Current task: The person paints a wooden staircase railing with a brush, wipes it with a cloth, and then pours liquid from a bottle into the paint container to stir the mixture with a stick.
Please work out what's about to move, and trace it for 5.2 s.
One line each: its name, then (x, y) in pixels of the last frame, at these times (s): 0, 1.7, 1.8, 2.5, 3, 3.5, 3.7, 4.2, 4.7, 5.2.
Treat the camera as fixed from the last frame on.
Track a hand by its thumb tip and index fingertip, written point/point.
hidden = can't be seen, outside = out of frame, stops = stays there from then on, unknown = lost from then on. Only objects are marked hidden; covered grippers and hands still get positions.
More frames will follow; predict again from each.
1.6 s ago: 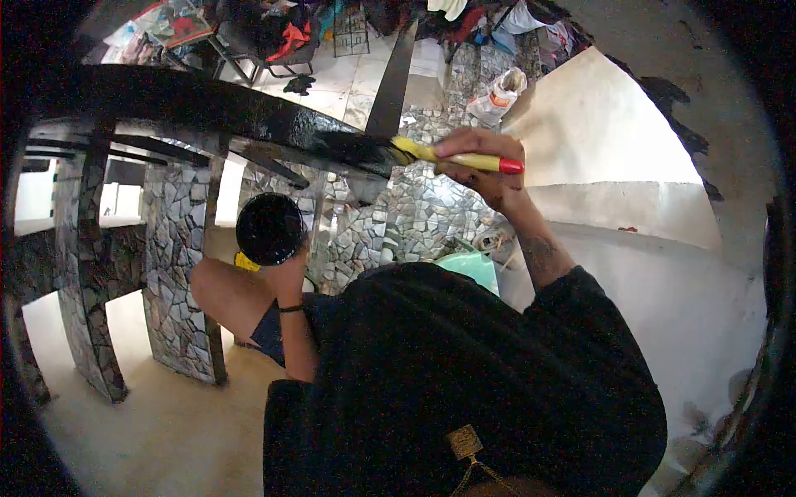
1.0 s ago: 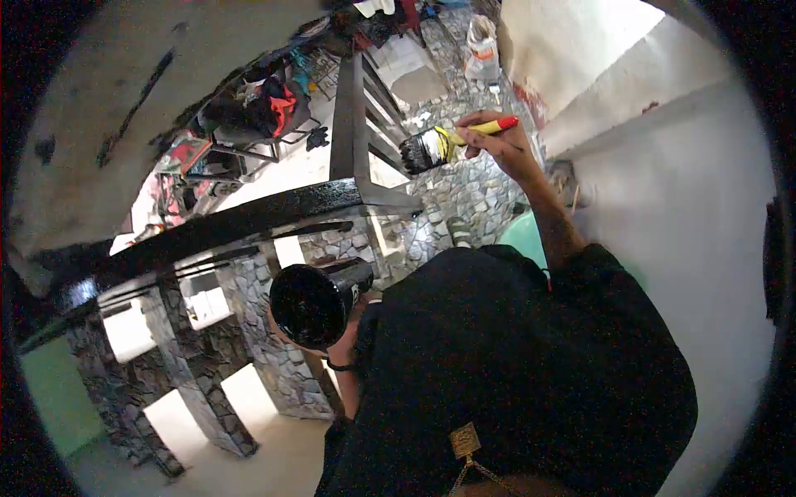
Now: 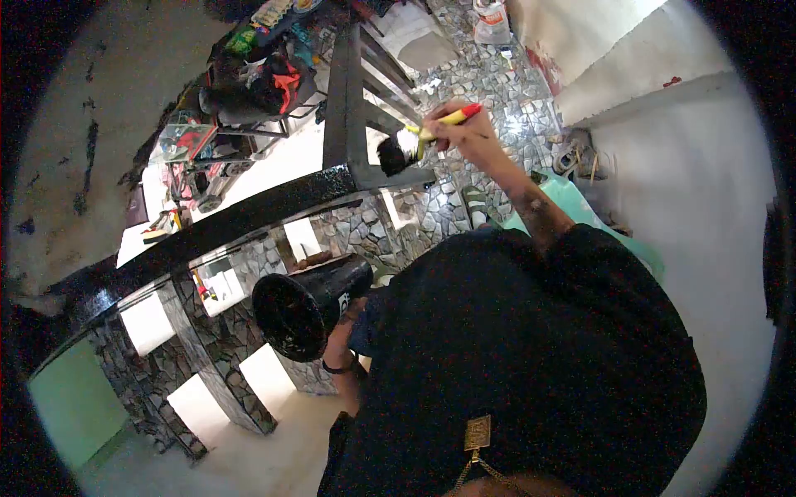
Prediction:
yellow paintbrush with red tip: (423, 134) (584, 209) (578, 188) (523, 68) (496, 91) (486, 110) (471, 120) (471, 127) (481, 122) (485, 183)
black plastic paint cup: (308, 306) hidden hidden (439, 30) (458, 51) (480, 150) (479, 228) (467, 290) (423, 225) (436, 213)
left hand: (357, 306)/(337, 285) (513, 40)/(499, 30) unknown
right hand: (429, 124)/(426, 122) (597, 220)/(592, 217) unknown

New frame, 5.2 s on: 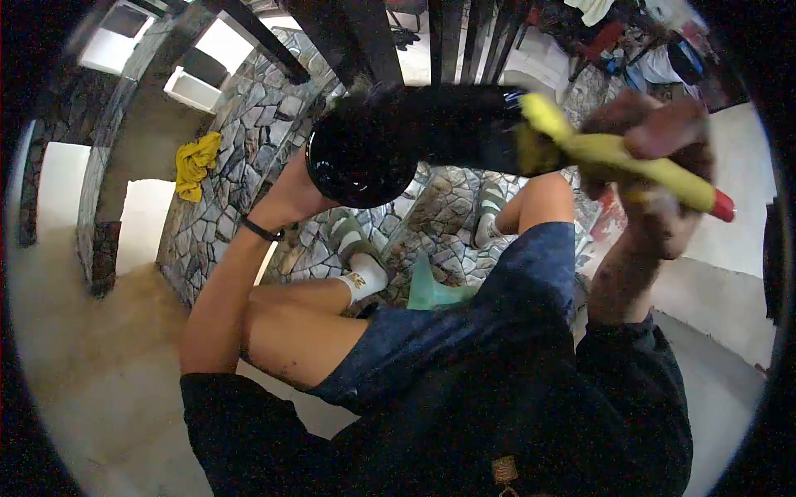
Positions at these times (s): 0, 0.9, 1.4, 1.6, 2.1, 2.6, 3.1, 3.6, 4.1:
yellow paintbrush with red tip: (553, 139) (443, 144) (460, 158) (455, 150) (433, 186) (444, 183) (420, 180) (407, 149) (403, 186)
black plastic paint cup: (361, 155) (381, 169) (384, 164) (385, 161) (389, 180) (388, 173) (385, 169) (382, 163) (388, 166)
left hand: (355, 201)/(354, 140) (374, 196)/(376, 137) (374, 195)/(368, 133) (371, 203)/(364, 135) (371, 211)/(374, 144) (373, 211)/(376, 143) (368, 211)/(368, 136) (360, 197)/(355, 131) (366, 204)/(364, 142)
right hand: (641, 189)/(640, 116) (444, 145)/(442, 128) (481, 144)/(480, 145) (465, 164)/(468, 152) (480, 230)/(450, 198) (502, 220)/(451, 210) (475, 214)/(440, 194) (431, 126)/(428, 125) (455, 219)/(425, 196)

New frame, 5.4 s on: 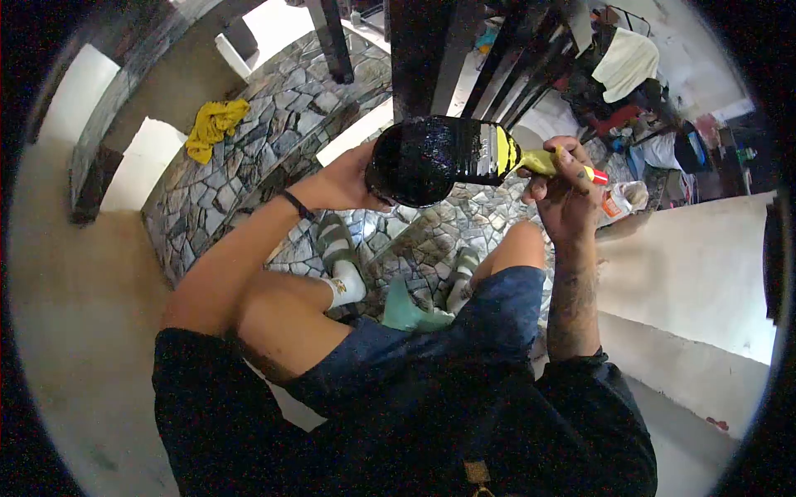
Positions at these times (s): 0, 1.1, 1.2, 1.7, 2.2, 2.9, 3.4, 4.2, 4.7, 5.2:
yellow paintbrush with red tip: (516, 157) (536, 138) (537, 129) (572, 140) (474, 186) (454, 190) (452, 198) (453, 200) (454, 204) (449, 205)
black plastic paint cup: (409, 164) (418, 154) (418, 155) (386, 136) (297, 91) (289, 98) (289, 91) stops
left hand: (387, 211)/(404, 143) (396, 200)/(410, 145) (396, 200)/(411, 145) (378, 191)/(385, 139) (314, 131)/(313, 110) (304, 131)/(302, 113) (293, 126)/(302, 109) (291, 112)/(300, 95) (287, 120)/(303, 106) (279, 122)/(304, 110)
right hand: (567, 152)/(547, 139) (561, 87)/(552, 93) (570, 70)/(561, 81) (629, 125)/(605, 116) (477, 186)/(476, 183) (459, 192)/(457, 186) (459, 200)/(457, 193) (459, 200)/(457, 196) (461, 203)/(459, 195) (456, 205)/(452, 198)

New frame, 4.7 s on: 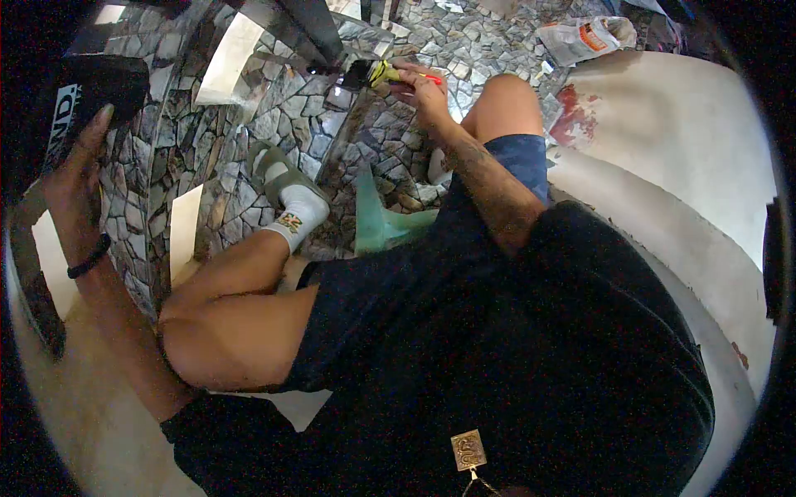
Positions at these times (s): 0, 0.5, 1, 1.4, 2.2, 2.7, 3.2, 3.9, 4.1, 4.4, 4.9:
yellow paintbrush with red tip: (389, 73) (382, 78) (383, 65) (396, 57) (389, 35) (378, 28) (398, 65) (418, 63) (425, 57) (398, 72) (394, 51)
black plastic paint cup: (72, 114) (74, 112) (76, 112) (73, 110) (77, 106) (91, 107) (89, 113) hidden (49, 125) hidden hidden
left hand: (98, 138)/(103, 108) (93, 147)/(106, 110) (93, 138)/(102, 102) (93, 131)/(100, 98) (100, 137)/(110, 105) (100, 135)/(113, 98) (97, 131)/(109, 95) (94, 123)/(80, 103) (98, 121)/(89, 107) (96, 128)/(87, 113) (95, 122)/(85, 107)
right hand: (399, 70)/(392, 60) (391, 75)/(384, 67) (398, 64)/(395, 55) (409, 52)/(403, 44) (421, 42)/(408, 31) (411, 29)/(397, 23) (418, 45)/(412, 54) (421, 38)/(420, 46) (431, 45)/(430, 50) (402, 88)/(396, 70) (408, 72)/(398, 57)

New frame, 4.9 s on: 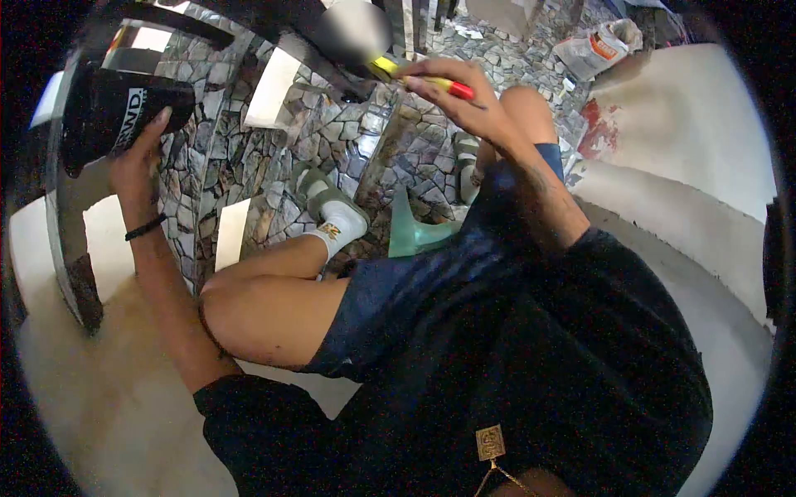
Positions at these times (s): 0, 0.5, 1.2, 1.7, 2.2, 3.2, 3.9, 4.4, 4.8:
yellow paintbrush with red tip: (398, 72) (393, 64) (391, 72) outside (386, 15) (408, 145) (397, 158) (416, 138) (428, 145)
black plastic paint cup: (122, 114) (117, 109) (111, 113) (107, 113) (102, 130) (149, 287) stops
yellow cloth: hidden hidden (110, 199) (110, 199) (110, 199) (110, 199) (115, 190) (217, 171) (295, 136)
left hand: (167, 119)/(157, 108) (163, 129)/(163, 107) (165, 119)/(153, 106) (167, 121)/(139, 100) (149, 148)/(142, 123) (155, 264)/(151, 285) (149, 152)/(129, 156) (256, 161)/(243, 139) (330, 117)/(329, 106)
right hand: (410, 87)/(403, 77) (415, 79)/(403, 73) (411, 80)/(408, 73) (407, 23)/(384, 16) (435, 25)/(416, 16) (427, 164)/(416, 149) (419, 171)/(400, 161) (446, 154)/(436, 141) (455, 162)/(447, 147)

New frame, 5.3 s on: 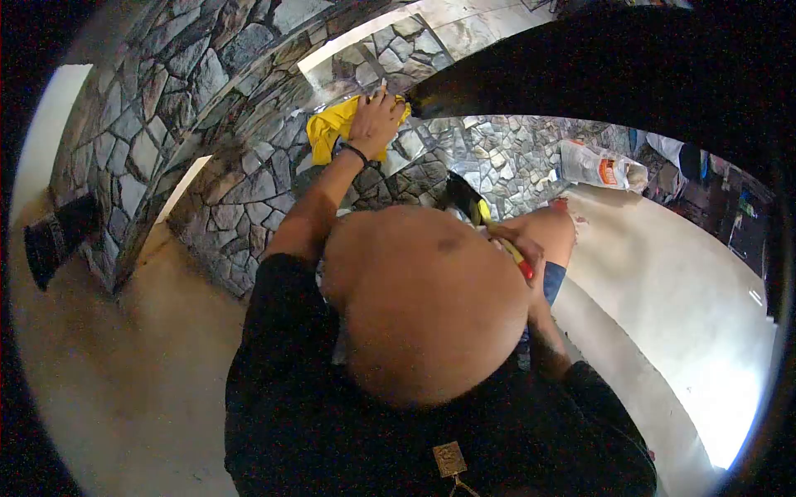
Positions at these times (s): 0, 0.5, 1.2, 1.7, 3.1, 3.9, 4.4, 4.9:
yellow paintbrush with red tip: (486, 219) (494, 192) (471, 201) (476, 205) (473, 202) (511, 215) (528, 216) (533, 216)
yellow cloth: (346, 127) (359, 124) (349, 125) (353, 123) (360, 128) (410, 112) (215, 32) (203, 64)
left hand: (396, 115)/(397, 106) (396, 126)/(395, 101) (396, 123)/(404, 105) (406, 134)/(406, 108) (404, 135)/(414, 118) (364, 71)/(358, 37) (189, 27)/outside (113, 123)/(68, 90)
right hand: (499, 253)/(501, 240) (495, 207)/(494, 196) (476, 212)/(473, 198) (476, 214)/(476, 205) (474, 213)/(473, 205) (508, 224)/(515, 208) (525, 225)/(527, 217) (524, 226)/(521, 221)

